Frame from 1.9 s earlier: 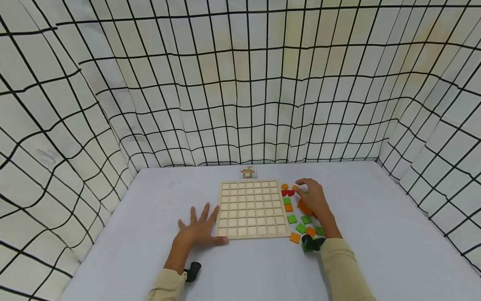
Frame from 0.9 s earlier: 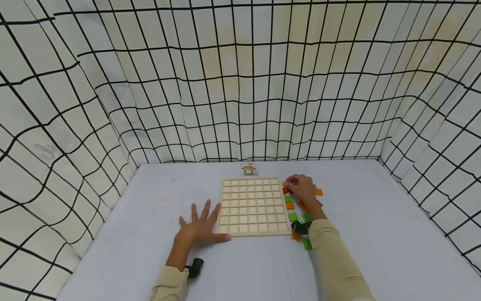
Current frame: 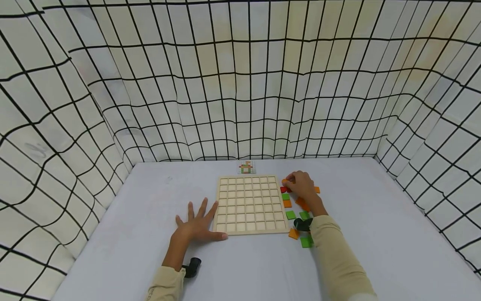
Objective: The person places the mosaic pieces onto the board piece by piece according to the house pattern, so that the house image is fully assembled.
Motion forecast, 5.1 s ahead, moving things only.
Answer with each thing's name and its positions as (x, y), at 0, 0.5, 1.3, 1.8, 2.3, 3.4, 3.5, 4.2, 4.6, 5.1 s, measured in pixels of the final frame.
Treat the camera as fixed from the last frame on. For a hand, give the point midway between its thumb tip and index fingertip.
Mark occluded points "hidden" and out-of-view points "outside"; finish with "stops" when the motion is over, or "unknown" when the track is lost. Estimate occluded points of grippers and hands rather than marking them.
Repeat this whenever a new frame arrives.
orange round tile: (285, 181) (282, 182) (263, 180) (254, 181) (250, 180) stops
right hand: (275, 181) (272, 181) (253, 181) (244, 181) (240, 180) (238, 179) (238, 180) (239, 180) (240, 179) (246, 175)

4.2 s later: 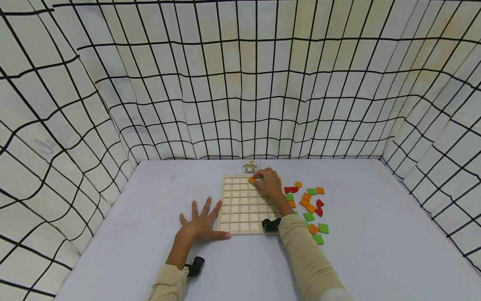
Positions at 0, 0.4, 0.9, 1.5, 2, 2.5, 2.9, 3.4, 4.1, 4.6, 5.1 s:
orange round tile: (298, 185) (298, 185) (298, 185) (298, 185) (298, 185) (299, 185) (300, 185) (300, 185) (297, 182) (284, 182) (273, 181)
right hand: (243, 179) (244, 178) (250, 175) (275, 173) (288, 180) (288, 184) (290, 184) (290, 185) (288, 183) (275, 182) (263, 182)

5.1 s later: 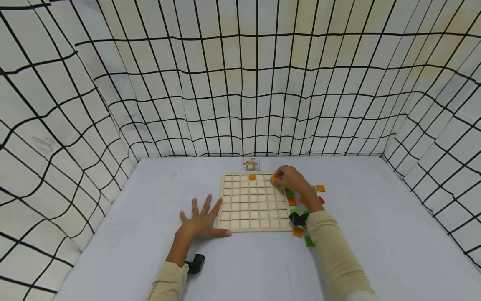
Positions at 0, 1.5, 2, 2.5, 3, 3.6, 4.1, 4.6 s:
orange round tile: (274, 179) (261, 176) stops
right hand: (264, 180) (251, 177) (250, 176) (251, 177) (253, 177) (263, 176) (278, 181) (278, 186)

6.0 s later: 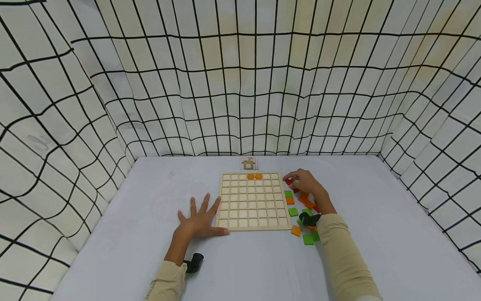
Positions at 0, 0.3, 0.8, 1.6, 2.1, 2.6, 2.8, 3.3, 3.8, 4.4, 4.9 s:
orange square tile: (304, 195) (304, 195) (304, 195) (304, 195) (304, 195) (304, 195) (304, 195) (305, 193) (305, 190) (304, 185) (293, 184)
right hand: (277, 181) (277, 182) (279, 183) (281, 183) (280, 184) (285, 184) (290, 186) (295, 190) (295, 191) (295, 187) (284, 184)

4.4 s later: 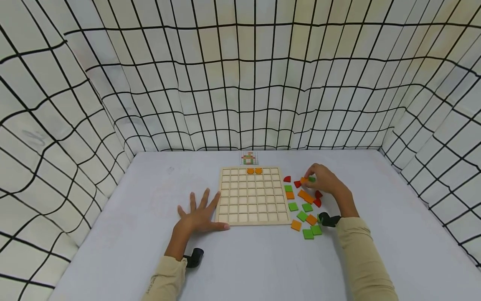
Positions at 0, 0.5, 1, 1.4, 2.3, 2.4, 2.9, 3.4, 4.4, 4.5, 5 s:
orange square tile: (304, 181) (294, 179) (275, 179) (264, 178) (252, 178) stops
right hand: (295, 182) (284, 180) (265, 180) (255, 179) (242, 178) (242, 178) (241, 178) (241, 179) (249, 177) (250, 177) (268, 173)

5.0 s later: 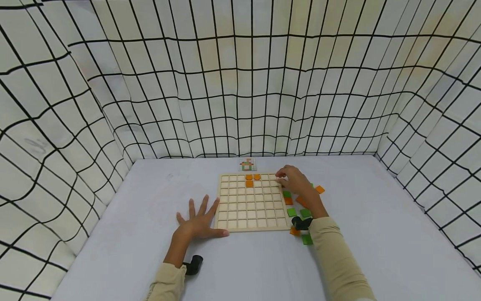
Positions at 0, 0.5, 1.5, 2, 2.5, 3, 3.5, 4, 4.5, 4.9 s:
red quarter-circle tile: hidden (285, 185) (285, 184) (285, 182) (273, 181) (259, 185) (244, 187) (236, 190) (233, 190) (232, 191)
right hand: (267, 179) (275, 185) (276, 184) (277, 182) (264, 181) (250, 186) (235, 188) (227, 190) (224, 191) (224, 192)

